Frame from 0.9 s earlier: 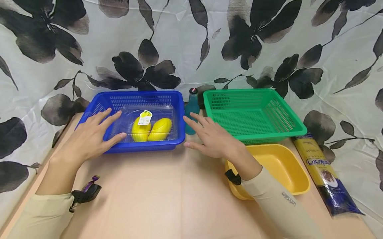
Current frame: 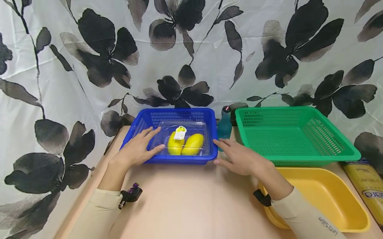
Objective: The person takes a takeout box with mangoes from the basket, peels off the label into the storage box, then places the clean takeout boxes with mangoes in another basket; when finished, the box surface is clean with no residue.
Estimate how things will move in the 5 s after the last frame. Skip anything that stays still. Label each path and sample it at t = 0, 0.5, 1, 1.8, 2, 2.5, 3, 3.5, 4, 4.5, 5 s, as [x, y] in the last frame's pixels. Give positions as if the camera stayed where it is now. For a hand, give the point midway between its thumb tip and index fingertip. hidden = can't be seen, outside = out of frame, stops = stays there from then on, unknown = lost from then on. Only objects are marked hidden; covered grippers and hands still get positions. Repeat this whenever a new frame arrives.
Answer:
clear plastic takeout box with mangoes: [180, 139] [180, 139] [180, 139] [180, 139] [178, 138] [178, 137] [176, 136] [173, 133] [170, 130] [174, 130] [183, 137]
white and yellow sticker label: [180, 133] [180, 133] [180, 133] [180, 133] [181, 131] [181, 130] [180, 129] [177, 127] [173, 122] [176, 122] [184, 126]
right hand: [212, 151] [210, 151] [209, 149] [210, 149] [210, 149] [210, 149] [210, 149] [210, 149] [212, 147] [218, 143] [224, 147]

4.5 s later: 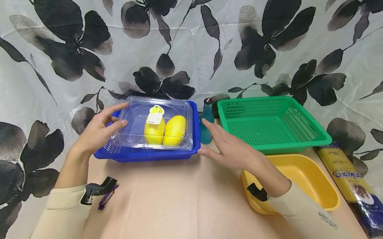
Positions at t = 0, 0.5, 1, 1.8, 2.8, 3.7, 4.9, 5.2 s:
clear plastic takeout box with mangoes: [154, 124] [163, 130] [176, 139] [205, 161] [206, 182] [207, 190] [202, 187] [202, 187]
white and yellow sticker label: [156, 115] [164, 119] [175, 126] [200, 147] [204, 170] [204, 179] [200, 176] [200, 176]
left hand: [125, 113] [130, 116] [142, 126] [163, 164] [173, 190] [174, 199] [175, 196] [175, 196]
right hand: [199, 135] [205, 138] [219, 145] [244, 159] [242, 181] [237, 191] [230, 178] [223, 179]

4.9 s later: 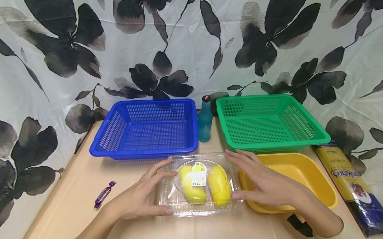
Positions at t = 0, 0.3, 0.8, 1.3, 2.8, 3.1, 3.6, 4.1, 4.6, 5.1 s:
right hand: [228, 176] [221, 177] [214, 179] [205, 184] [199, 184] [201, 182] [200, 180] [198, 178] [198, 178] [199, 181]

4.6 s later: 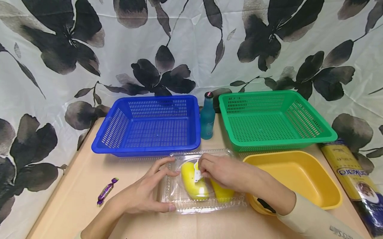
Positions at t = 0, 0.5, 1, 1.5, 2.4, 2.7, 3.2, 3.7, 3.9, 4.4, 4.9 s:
white and yellow sticker label: [197, 172] [198, 172] [197, 170] [197, 168] [207, 156] [211, 151] [223, 151] [232, 150] [237, 151] [250, 151] [260, 164]
right hand: [201, 176] [202, 180] [201, 177] [202, 174] [209, 160] [217, 158] [231, 156] [240, 154] [244, 154] [259, 158] [271, 169]

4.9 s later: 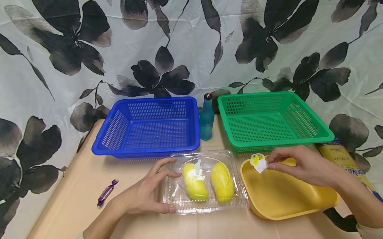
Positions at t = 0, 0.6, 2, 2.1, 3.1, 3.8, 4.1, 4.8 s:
white and yellow sticker label: [259, 163] [266, 170] [268, 182] stops
right hand: [270, 168] [275, 178] [227, 164] [218, 166] [200, 169] stops

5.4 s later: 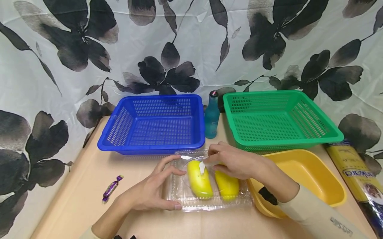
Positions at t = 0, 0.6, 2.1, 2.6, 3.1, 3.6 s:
clear plastic takeout box with mangoes: [209, 181] [209, 181] [210, 179] [210, 177] [218, 173] [251, 130]
left hand: [181, 191] [181, 191] [182, 188] [179, 190] [183, 189] [217, 149]
right hand: [208, 169] [209, 168] [232, 175] [236, 181] [257, 185] [291, 139]

